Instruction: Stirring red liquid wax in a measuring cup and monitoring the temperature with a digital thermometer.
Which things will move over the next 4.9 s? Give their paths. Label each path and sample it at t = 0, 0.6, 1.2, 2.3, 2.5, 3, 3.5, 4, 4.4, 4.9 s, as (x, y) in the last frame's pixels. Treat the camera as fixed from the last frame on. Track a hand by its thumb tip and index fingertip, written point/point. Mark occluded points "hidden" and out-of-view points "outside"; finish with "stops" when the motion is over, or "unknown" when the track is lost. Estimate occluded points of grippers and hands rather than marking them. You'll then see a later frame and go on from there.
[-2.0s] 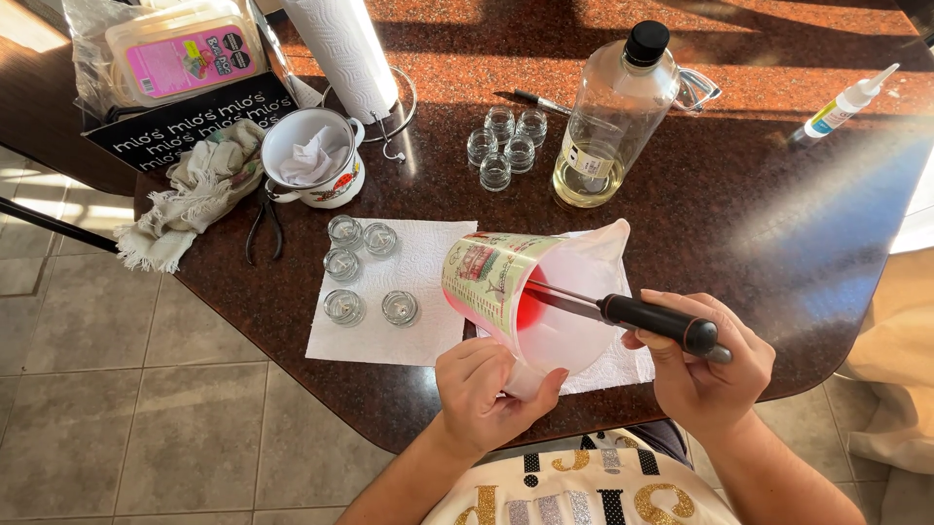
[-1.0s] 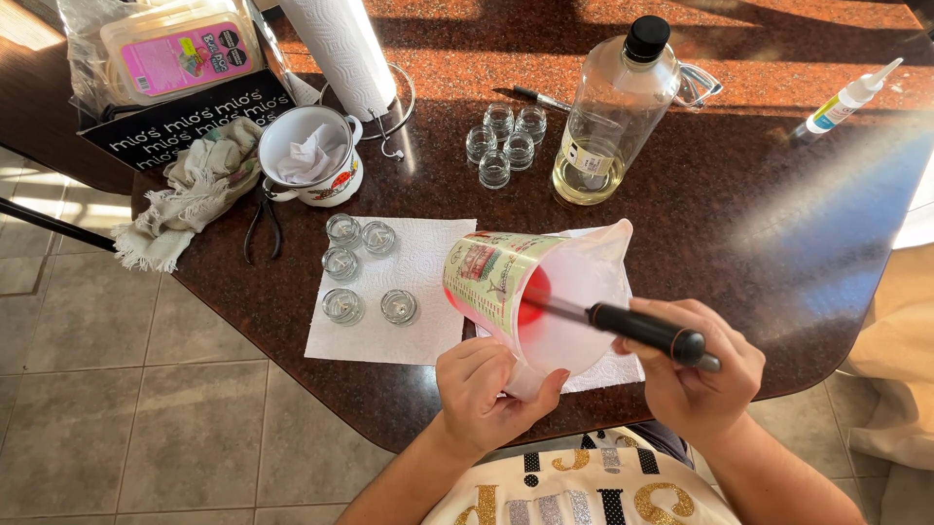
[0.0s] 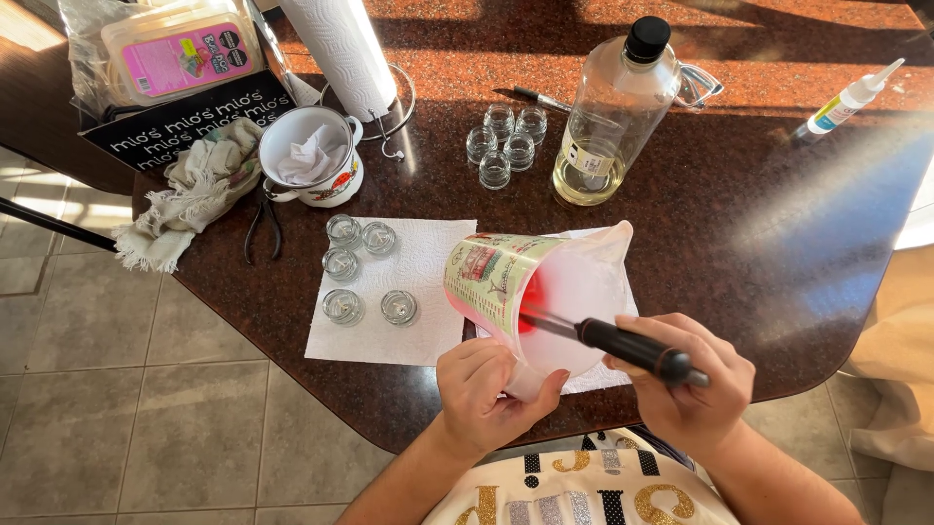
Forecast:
translucent plastic measuring cup: (536, 298) (535, 297) (533, 297) (545, 318) stops
black digital probe thermometer: (597, 334) (606, 329) (613, 327) (532, 276) (522, 270) (500, 261) (496, 260) (491, 270) stops
metal table knife: (559, 324) (567, 317) (573, 318) (557, 295) (576, 285) (545, 254) (572, 271) (554, 298) (570, 298) (585, 339)
left hand: (566, 371)/(498, 397) (566, 372)/(498, 398) (564, 373)/(495, 398) (537, 236)/(537, 201) (517, 223)/(515, 190) (491, 213)/(493, 184) (484, 211)/(488, 189) (482, 233)/(488, 203) (478, 235)/(487, 205) (476, 239)/(483, 210)
right hand: (624, 352)/(627, 320) (631, 343)/(635, 317) (642, 339)/(646, 315) (529, 265)/(545, 264) (560, 247)/(558, 251) (541, 212)/(546, 228) (559, 221)/(560, 241) (558, 294)/(547, 301) (566, 298)/(557, 312) (595, 358)/(574, 352)

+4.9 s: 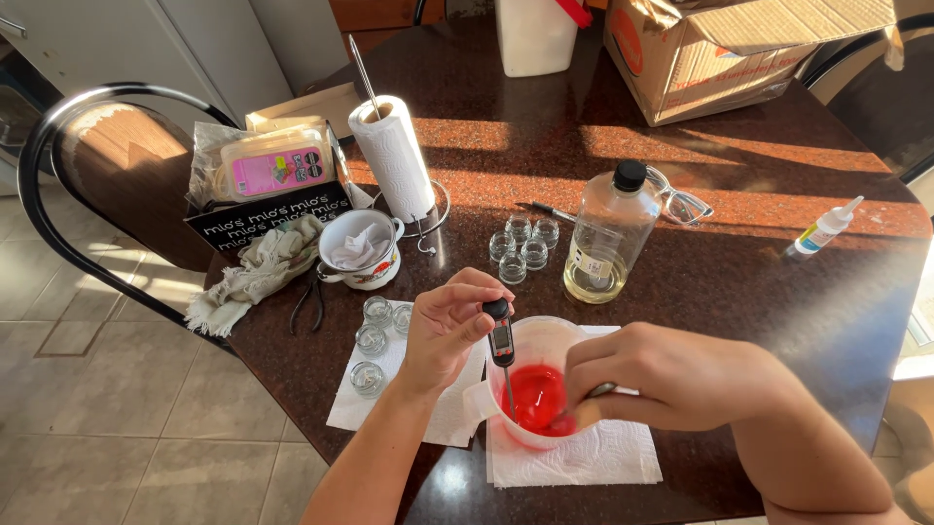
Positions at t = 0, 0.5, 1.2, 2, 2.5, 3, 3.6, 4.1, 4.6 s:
metal table knife: (575, 407) (574, 385) (574, 401) (564, 382) (563, 386) (572, 400) (563, 387) (562, 402) (575, 402)
right hand: (581, 421)/(567, 421) (569, 382)/(565, 391) (577, 407)/(578, 408) (573, 394)/(571, 398) (568, 394)/(568, 393) (576, 419)/(575, 421) (568, 394)/(568, 405) (573, 417)/(570, 425) (577, 411)/(578, 411)

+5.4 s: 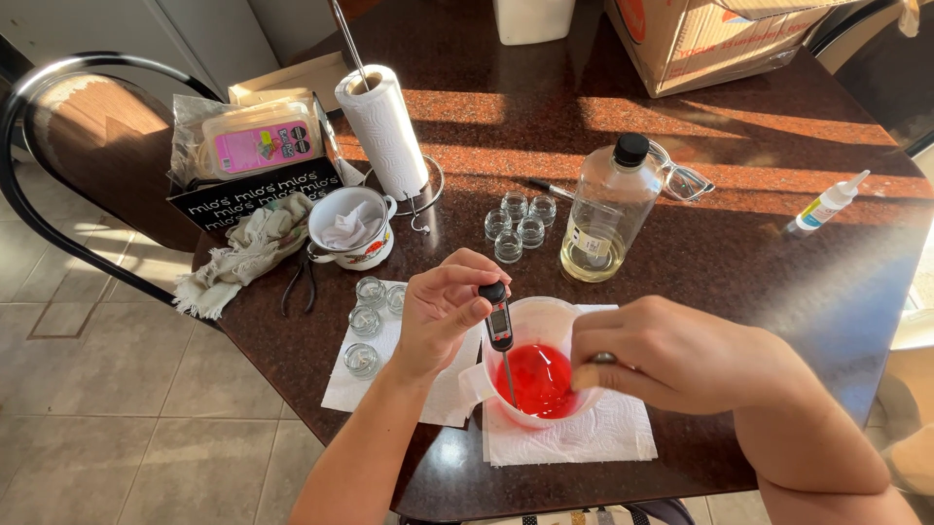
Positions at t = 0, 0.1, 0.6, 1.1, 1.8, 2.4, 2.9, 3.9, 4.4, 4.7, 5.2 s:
metal table knife: (579, 379) (565, 361) (567, 369) (558, 361) (562, 364) (552, 361) (564, 364) (548, 369) (573, 383) (560, 377) (562, 390)
right hand: (575, 373)/(573, 386) (566, 357)/(567, 362) (571, 358)/(572, 367) (555, 374)/(557, 372) (561, 358)/(559, 362) (552, 365)/(551, 363) (561, 358)/(562, 362) (549, 380)/(540, 384) (569, 381)/(563, 391) (559, 380)/(554, 389) (564, 398)/(555, 406)

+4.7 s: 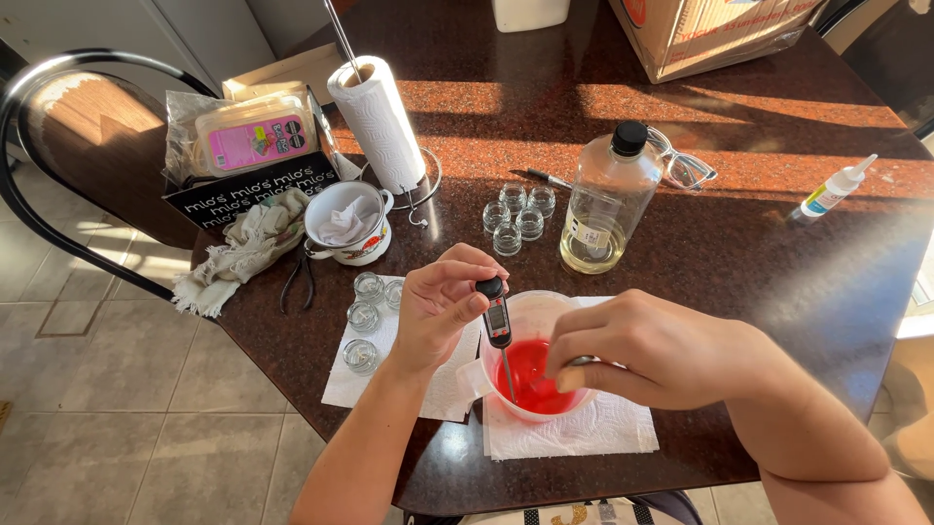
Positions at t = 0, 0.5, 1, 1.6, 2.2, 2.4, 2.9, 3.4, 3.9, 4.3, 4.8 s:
right hand: (555, 377)/(551, 385) (560, 395)/(552, 403) (558, 396)/(554, 401) (560, 387)/(563, 393) (549, 385)/(537, 383) (543, 393)/(534, 385) (566, 366)/(567, 368) (569, 374)/(572, 371) (568, 378)/(571, 377) (566, 380)/(554, 375) (572, 375)/(568, 374)

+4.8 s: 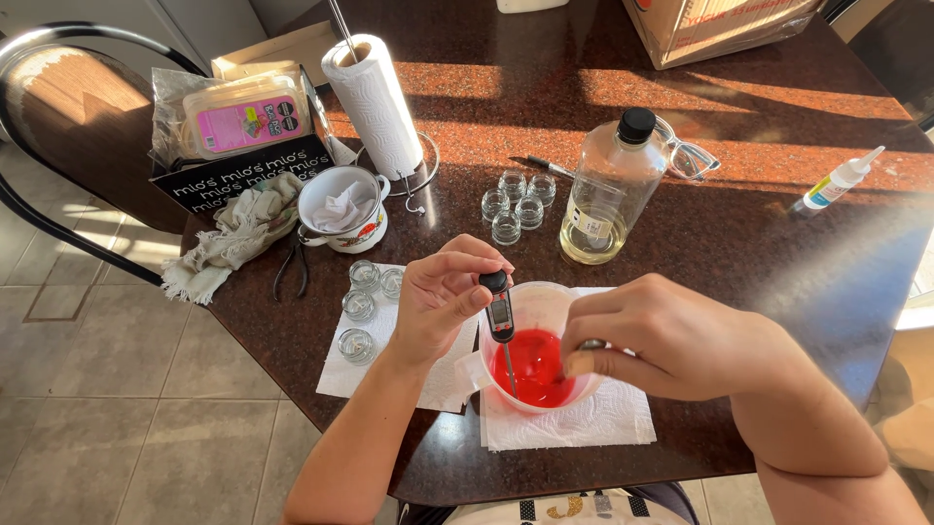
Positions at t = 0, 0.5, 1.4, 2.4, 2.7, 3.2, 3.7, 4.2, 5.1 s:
metal table knife: (571, 363) (554, 347) (549, 355) (571, 357) (555, 340) (579, 363) (558, 338) (548, 339) (548, 339)
right hand: (573, 369)/(567, 367) (559, 360)/(553, 357) (556, 377)/(547, 372) (558, 356)/(559, 353) (549, 343)/(549, 344) (562, 354)/(566, 358) (553, 337)/(557, 337) (548, 343)/(546, 342) (548, 343)/(541, 345)

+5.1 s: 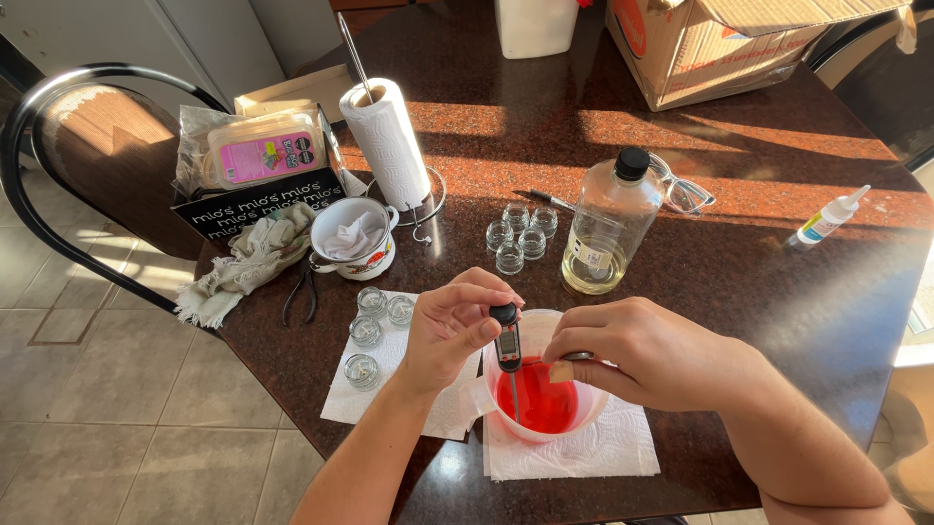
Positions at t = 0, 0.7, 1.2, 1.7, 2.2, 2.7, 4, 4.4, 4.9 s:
metal table knife: (552, 363) (551, 364) (550, 365) (581, 374) (557, 369) (582, 378) (550, 382) (556, 394) (576, 382)
right hand: (551, 367)/(544, 369) (552, 368)/(547, 368) (548, 372)/(546, 372) (570, 371)/(566, 377) (551, 374)/(550, 382) (568, 371)/(570, 378) (546, 393)/(547, 398) (554, 400)/(551, 406) (564, 375)/(566, 383)

